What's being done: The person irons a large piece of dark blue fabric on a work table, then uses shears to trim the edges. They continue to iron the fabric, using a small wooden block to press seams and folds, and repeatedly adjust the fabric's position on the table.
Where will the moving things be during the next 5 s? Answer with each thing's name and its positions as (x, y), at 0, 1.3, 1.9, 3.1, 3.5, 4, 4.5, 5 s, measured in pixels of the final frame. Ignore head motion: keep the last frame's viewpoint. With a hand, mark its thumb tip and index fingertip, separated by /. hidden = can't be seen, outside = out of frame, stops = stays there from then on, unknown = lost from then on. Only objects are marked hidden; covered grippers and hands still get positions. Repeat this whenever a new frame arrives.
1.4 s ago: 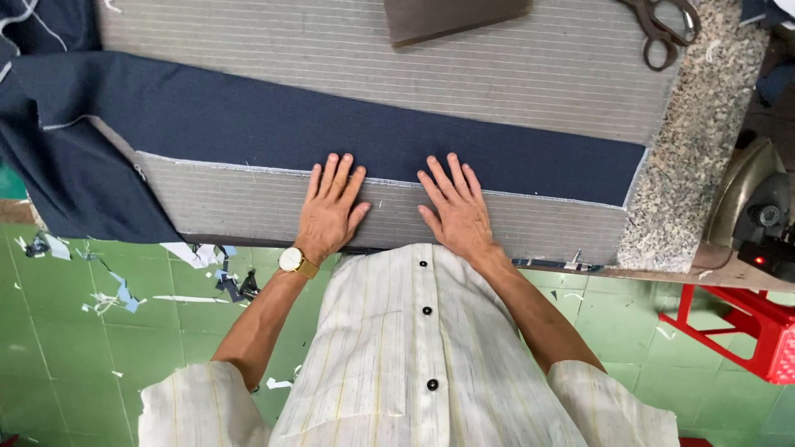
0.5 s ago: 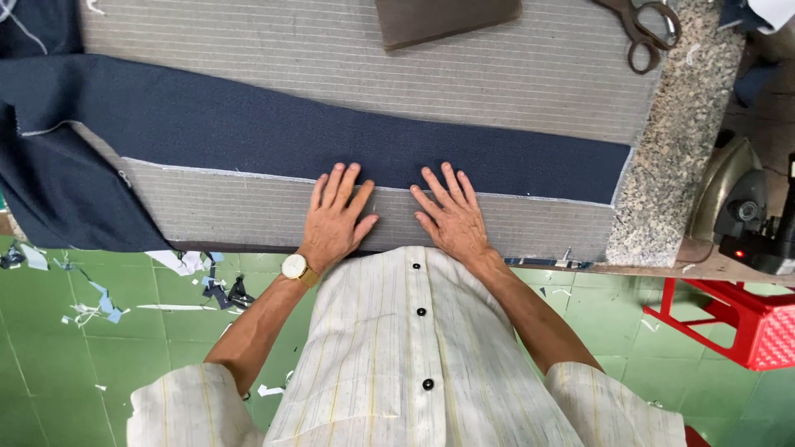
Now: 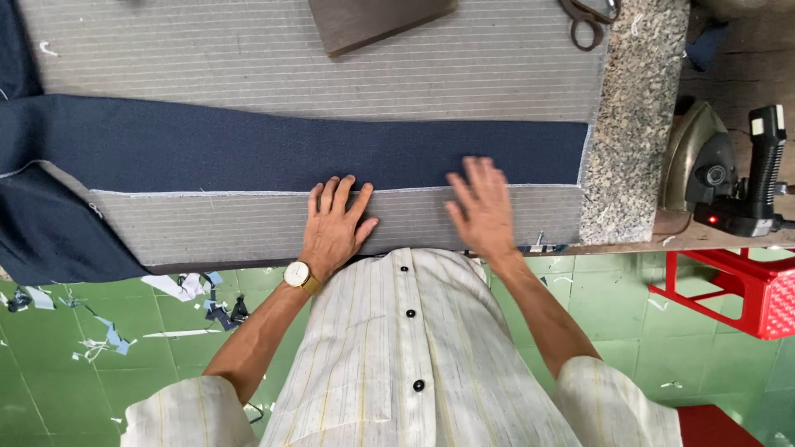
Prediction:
steam iron with black handle: (718, 171) (734, 172) (586, 164) (529, 158) (486, 161) (308, 157) (251, 141) (403, 162)
left hand: (378, 220)/(371, 186) (422, 218)/(414, 185) (417, 221)/(412, 186) (355, 220)/(327, 181) (348, 229)/(327, 190) (343, 228)/(324, 190) (312, 226)/(287, 190) (266, 228)/(239, 193)
right hand: (448, 202)/(449, 175) (744, 145)/(756, 150) (554, 159)/(582, 139) (515, 154)/(541, 147) (468, 162)/(495, 147) (276, 171)/(291, 142) (209, 152)/(246, 131) (379, 170)/(411, 157)

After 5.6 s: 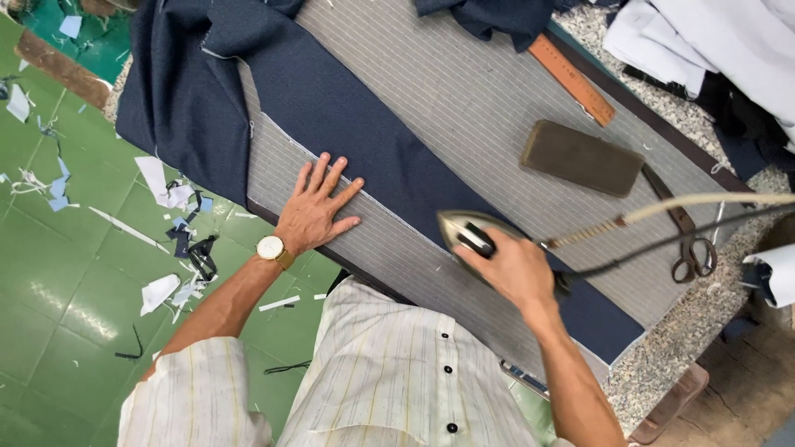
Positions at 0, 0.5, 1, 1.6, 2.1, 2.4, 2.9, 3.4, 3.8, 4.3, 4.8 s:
steam iron with black handle: (491, 251) (386, 133) (382, 104) (553, 265) (588, 314) (489, 235) (354, 93) (366, 110) (445, 183) (591, 299) (628, 328)
dark rectangular wooden block: (581, 159) (581, 159) (581, 159) (581, 159) (581, 159) (581, 159) (581, 159) (581, 159) (581, 159) (581, 159) (563, 202)
left hand: (362, 221)/(364, 180) (359, 219)/(360, 179) (357, 219)/(359, 176) (361, 219)/(363, 182) (360, 221)/(363, 182) (359, 221)/(363, 183) (354, 217)/(357, 179) (354, 218)/(357, 179) (357, 218)/(360, 181) (524, 193)/(547, 138) (532, 219)/(574, 179)
right hand: (458, 251)/(477, 240) (346, 115)/(376, 108) (338, 73)/(372, 86) (527, 250)/(552, 267) (575, 303)/(589, 309) (454, 230)/(476, 225) (299, 66)/(346, 80) (317, 89)/(354, 102) (403, 163)/(430, 172) (557, 284)/(573, 295) (605, 318)/(617, 330)

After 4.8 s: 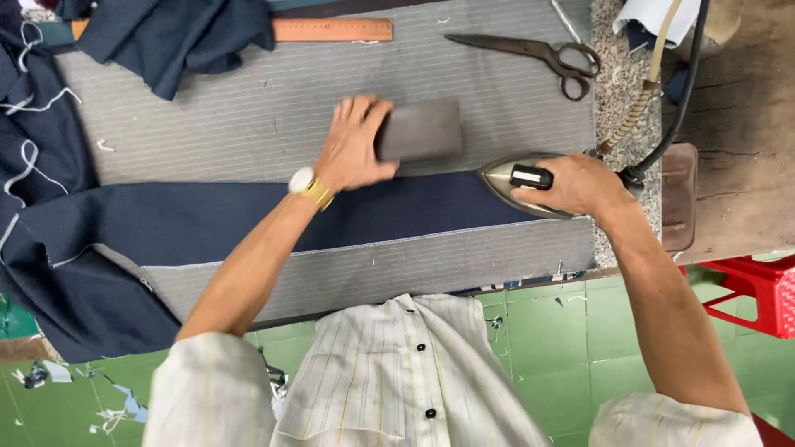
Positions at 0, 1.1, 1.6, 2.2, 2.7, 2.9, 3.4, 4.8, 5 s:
steam iron with black handle: (542, 186) (335, 199) (457, 193) (531, 185) (506, 180) (508, 177) (611, 176) (424, 199) (323, 201)
dark rectangular wooden block: (404, 132) (210, 194) (254, 193) (360, 185) (360, 186) (363, 186) (444, 179) (263, 202) (179, 233)
left hand: (392, 168)/(390, 109) (202, 218)/(200, 172) (251, 224)/(244, 177) (357, 216)/(357, 164) (358, 216)/(357, 163) (362, 216)/(362, 163) (436, 208)/(447, 156) (261, 234)/(244, 182) (199, 264)/(154, 239)
right hand: (513, 196)/(539, 194) (289, 227)/(320, 209) (410, 218)/(427, 207) (484, 211)/(502, 199) (463, 203)/(474, 186) (470, 206)/(478, 183) (562, 190)/(579, 191) (379, 220)/(405, 206) (273, 231)/(305, 211)

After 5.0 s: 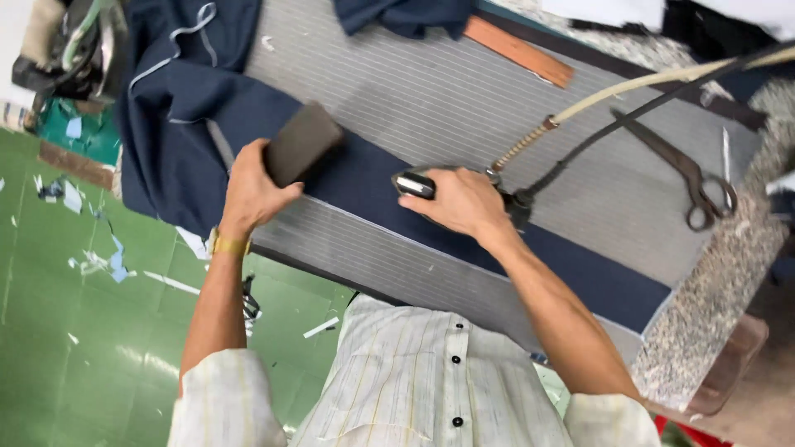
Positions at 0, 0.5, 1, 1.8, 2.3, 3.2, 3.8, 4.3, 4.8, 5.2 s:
steam iron with black handle: (452, 199) (326, 137) (445, 209) (515, 247) (493, 236) (493, 238) (517, 249) (615, 287) (553, 252) (485, 216)
dark rectangular wooden block: (294, 151) (179, 215) (336, 145) (374, 152) stops
left hand: (300, 189)/(274, 146) (194, 230)/(183, 205) (334, 175)/(339, 120) (358, 169)/(387, 133) (370, 155)/(388, 135) (374, 152)/(389, 135) (376, 150)/(389, 132) (376, 151)/(389, 129) (368, 157)/(388, 132) (373, 152)/(386, 134)
right hand: (399, 202)/(427, 198) (266, 127)/(307, 127) (394, 197)/(429, 209) (470, 240)/(492, 228) (446, 231)/(476, 215) (447, 233)/(474, 210) (477, 232)/(506, 236) (589, 270)/(613, 281) (510, 243)/(529, 235) (440, 216)/(468, 209)

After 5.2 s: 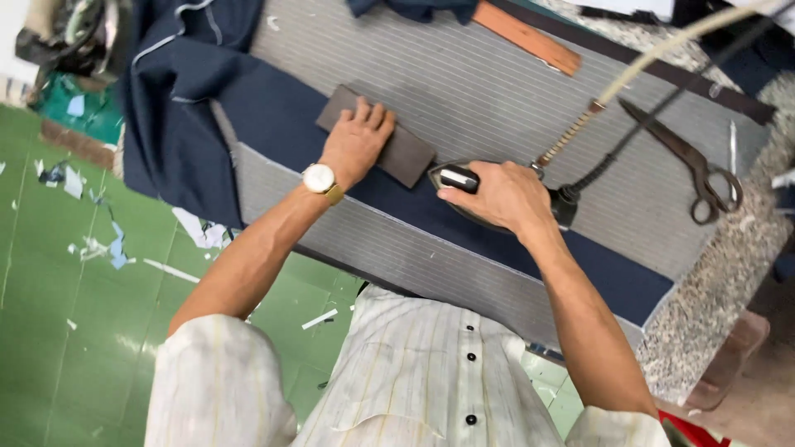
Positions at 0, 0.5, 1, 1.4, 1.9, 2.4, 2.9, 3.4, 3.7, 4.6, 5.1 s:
steam iron with black handle: (488, 196) (514, 215) (620, 273) (652, 287) (564, 245) (652, 283) (733, 329) (741, 336) (738, 331) (720, 321) (731, 328)
dark rectangular wooden block: (376, 135) (378, 137) (489, 191) (471, 187) (443, 171) (444, 172) (444, 171) (451, 177) (521, 210) (579, 242) (598, 253)
left hand: (376, 133)/(390, 114) (362, 152)/(392, 116) (464, 213)/(499, 170) (455, 210)/(485, 166) (427, 199)/(452, 150) (429, 200)/(453, 150) (427, 200)/(452, 151) (435, 203)/(462, 156) (502, 237)/(531, 193) (556, 264)/(592, 221) (570, 282)/(597, 219)
right hand: (443, 194)/(471, 190) (470, 209)/(492, 208) (581, 260)/(598, 263) (608, 271)/(623, 282) (525, 250)/(537, 243) (604, 286)/(612, 286) (702, 309)/(705, 315) (709, 315)/(715, 319) (704, 311)/(715, 321) (691, 309)/(708, 318) (697, 305)/(722, 325)

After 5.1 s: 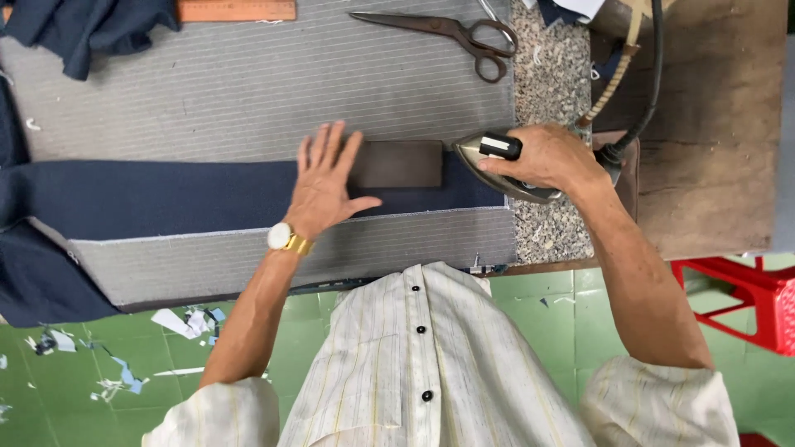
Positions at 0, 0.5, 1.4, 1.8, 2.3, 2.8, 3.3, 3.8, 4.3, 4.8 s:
steam iron with black handle: (519, 165) (533, 174) (593, 253) (470, 236) (161, 218) (94, 222) (274, 226) (427, 244) (348, 222) (155, 196)
dark rectangular wooden block: (385, 164) (386, 164) (454, 154) (307, 203) (117, 338) (24, 340) (159, 207) (180, 211) (182, 212) (95, 232)
left hand: (382, 204)/(360, 135) (395, 197)/(401, 146) (463, 178)/(478, 145) (311, 216)/(307, 182) (108, 349)/(102, 325) (29, 339)/(11, 327) (184, 233)/(169, 196) (200, 239)/(191, 200) (200, 237)/(193, 199) (129, 250)/(83, 215)
right hand: (479, 162)/(515, 167) (495, 165)/(527, 170) (573, 234)/(596, 254) (442, 222)/(478, 226) (116, 237)/(156, 214) (43, 254)/(82, 230) (225, 250)/(263, 239) (398, 237)/(436, 251) (321, 215)/(362, 215) (92, 206)/(142, 192)

